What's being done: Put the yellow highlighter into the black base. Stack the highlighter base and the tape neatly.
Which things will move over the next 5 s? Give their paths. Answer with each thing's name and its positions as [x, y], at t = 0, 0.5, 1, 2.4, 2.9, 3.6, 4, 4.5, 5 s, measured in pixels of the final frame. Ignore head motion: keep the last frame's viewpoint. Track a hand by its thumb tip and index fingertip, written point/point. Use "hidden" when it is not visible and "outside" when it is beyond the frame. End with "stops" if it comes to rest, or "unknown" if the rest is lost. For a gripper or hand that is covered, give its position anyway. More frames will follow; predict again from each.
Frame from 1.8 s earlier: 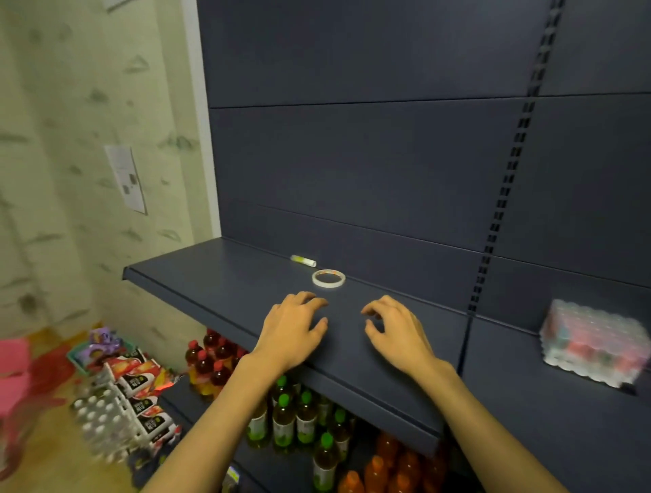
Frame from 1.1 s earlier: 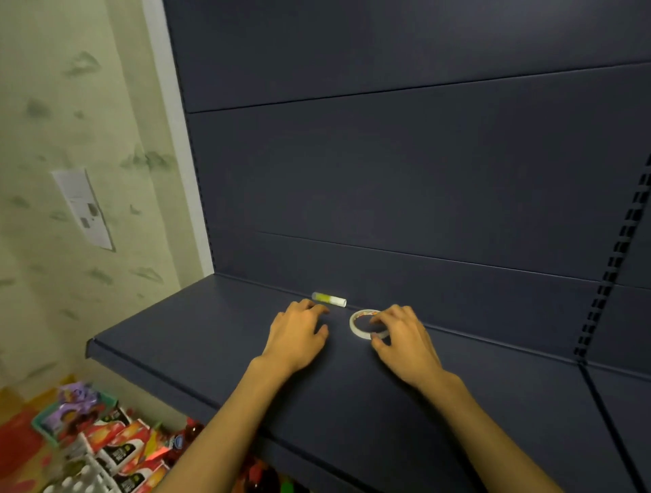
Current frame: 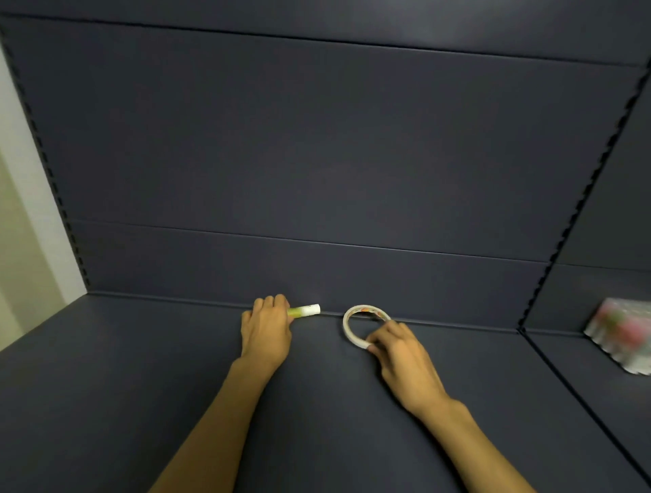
yellow highlighter: [303, 311] [400, 333] outside outside outside outside outside outside outside
single white tape roll: [366, 326] [505, 343] outside outside outside outside stops
base filled with pastel highlighters: [624, 334] [624, 334] [624, 334] [624, 334] [624, 334] [624, 334] [624, 334] [643, 338] [649, 342]
left hand: [289, 309]/[286, 306] [396, 322]/[400, 313] outside outside outside outside outside outside/[630, 310] outside/[632, 316]
right hand: [370, 343]/[369, 345] [519, 371]/[515, 369] outside outside outside outside outside outside outside

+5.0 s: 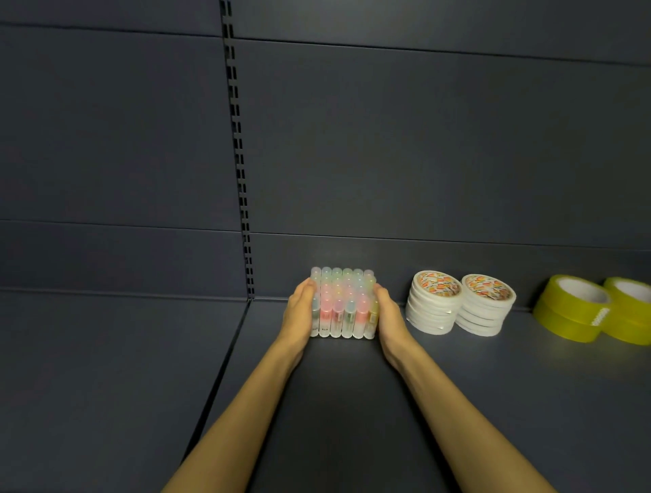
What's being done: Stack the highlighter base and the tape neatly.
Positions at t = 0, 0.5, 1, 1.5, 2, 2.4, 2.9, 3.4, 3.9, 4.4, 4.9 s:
yellow highlighter: [372, 318] [378, 365] [381, 411] stops
base filled with pastel highlighters: [344, 303] [342, 345] [339, 386] [341, 392] [349, 391] stops
stack of white tape rolls: [434, 302] [434, 302] [434, 302] [434, 302] [434, 302] [434, 302] [432, 300] [436, 328] [449, 347] [459, 371] [458, 381]
left hand: [315, 282]/[322, 279] [304, 322]/[318, 319] [301, 357]/[308, 338] [298, 361]/[308, 344] [372, 289]/[357, 259] [440, 289]/[438, 284] [433, 281]/[423, 276] [439, 312]/[435, 309] [444, 326]/[451, 318] [446, 346]/[464, 349] [448, 345]/[471, 343]
right hand: [371, 286]/[351, 289] [376, 321]/[349, 326] [382, 360]/[352, 360] [388, 362]/[354, 366] [460, 332]/[445, 325] [482, 315]/[474, 306] [457, 314]/[449, 301] [478, 330]/[469, 336] [481, 325]/[459, 321] [489, 344]/[471, 340] [495, 349]/[473, 340]

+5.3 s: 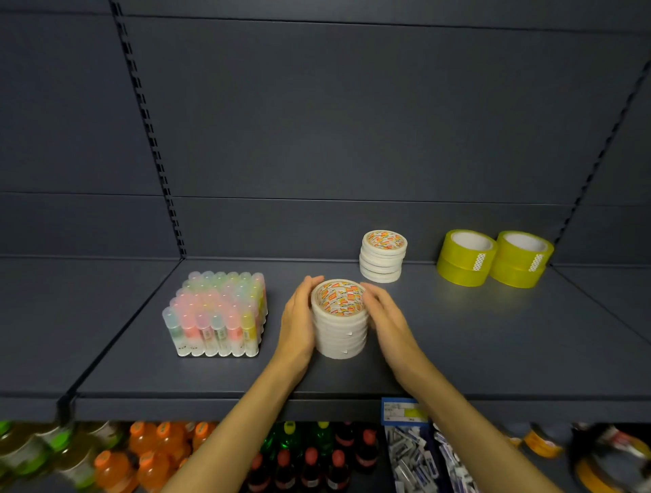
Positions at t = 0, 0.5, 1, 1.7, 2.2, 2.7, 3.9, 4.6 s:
left hand: [316, 278]/[331, 282] [341, 326]/[328, 288] [334, 326]/[324, 291] [332, 335]/[322, 298] [331, 340]/[321, 305] [329, 347]/[317, 308] [314, 329]/[299, 286] [426, 291]/[412, 259]
right hand: [362, 294]/[354, 285] [352, 318]/[358, 290] [352, 331]/[359, 295] [354, 338]/[363, 302] [356, 344]/[363, 308] [356, 352]/[361, 315] [354, 347]/[363, 304] [438, 305]/[434, 280]

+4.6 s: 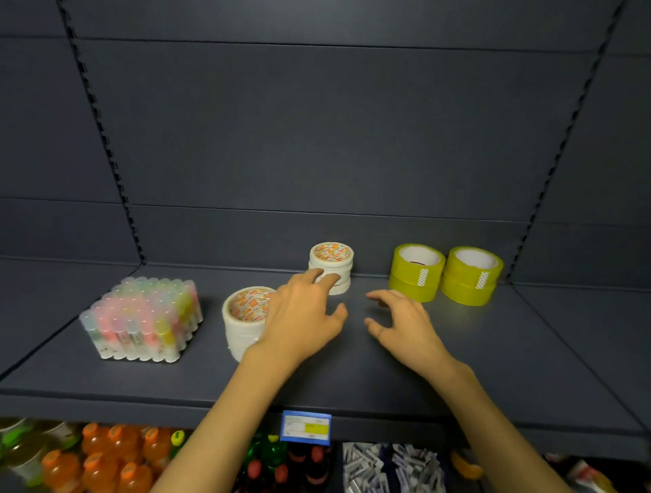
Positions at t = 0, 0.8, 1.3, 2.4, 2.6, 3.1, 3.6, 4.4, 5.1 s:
single white tape roll: [332, 254] [332, 254] [343, 262] [357, 307] [361, 315] [361, 318] stops
stack of white tape rolls: [331, 267] [333, 267] [345, 275] [354, 324] [359, 332] [358, 336] stops
left hand: [343, 304]/[337, 272] [342, 292]/[320, 262] [351, 301]/[338, 268] [345, 364]/[339, 317] [342, 366]/[338, 327] [354, 359]/[344, 313] [352, 362]/[341, 320] [350, 375]/[334, 326] [347, 377]/[332, 329]
right hand: [366, 320]/[366, 294] [344, 297]/[351, 277] [349, 307]/[356, 283] [362, 366]/[374, 319] [370, 377]/[380, 328] [365, 363]/[376, 316] [365, 369]/[377, 318] [367, 381]/[383, 328] [372, 383]/[381, 333]

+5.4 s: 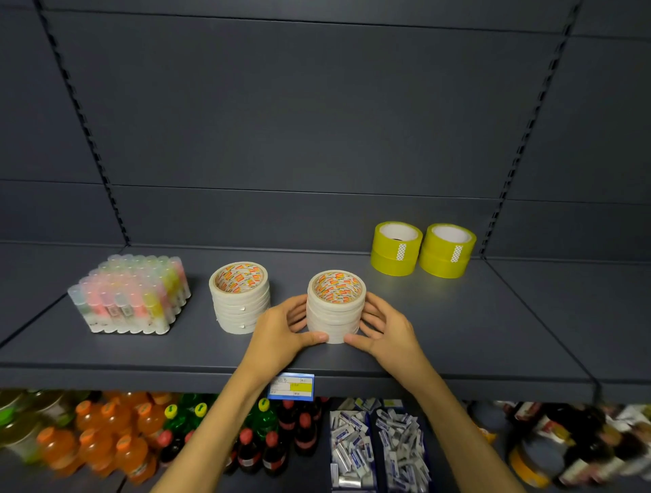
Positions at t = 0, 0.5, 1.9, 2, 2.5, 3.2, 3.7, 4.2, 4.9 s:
stack of two yellow tape rolls: [396, 248] [396, 248] [396, 248] [396, 248] [396, 248] [396, 248] [396, 248] [397, 248] [416, 273]
left hand: [327, 342]/[312, 297] [317, 323]/[310, 287] [313, 312]/[312, 289] [314, 311]/[312, 289] [319, 319]/[308, 280] [339, 274]/[339, 242] [418, 275]/[405, 251] [401, 271]/[379, 242] [414, 316]/[408, 268]
right hand: [347, 343]/[363, 295] [346, 326]/[357, 288] [350, 310]/[360, 284] [350, 310]/[360, 284] [342, 327]/[355, 288] [393, 299]/[396, 277] [429, 285]/[431, 264] [403, 270]/[418, 249] [429, 304]/[434, 271]

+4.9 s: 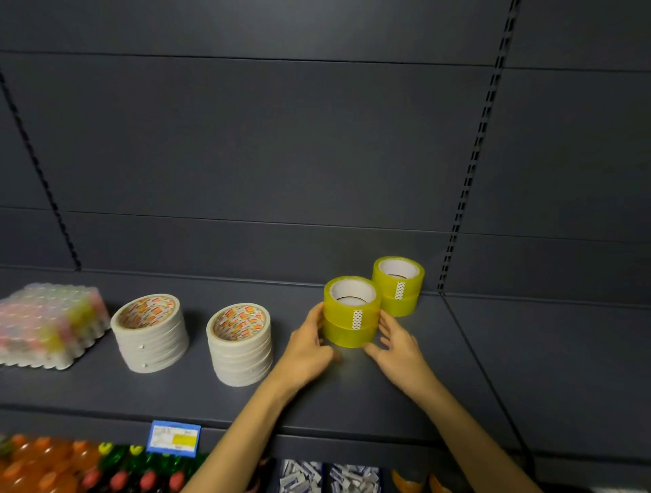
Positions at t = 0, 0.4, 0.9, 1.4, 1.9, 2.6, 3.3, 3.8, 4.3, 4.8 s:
stack of two yellow tape rolls: [351, 311] [355, 336] [357, 339] [355, 340] [348, 339] [349, 340] [350, 343] [353, 346] [347, 346] [347, 344]
left hand: [336, 361]/[337, 306] [339, 390]/[324, 329] [364, 386]/[332, 320] [360, 389]/[311, 306] [356, 388]/[319, 326] [348, 389]/[313, 324] [363, 384]/[320, 338] [364, 392]/[322, 341] [352, 391]/[323, 333] [350, 385]/[333, 334]
right hand: [363, 346]/[369, 310] [374, 373]/[386, 334] [356, 353]/[365, 324] [353, 353]/[367, 327] [346, 352]/[361, 327] [350, 359]/[361, 332] [345, 359]/[363, 332] [347, 360]/[366, 331] [351, 360]/[363, 329] [361, 369]/[382, 324]

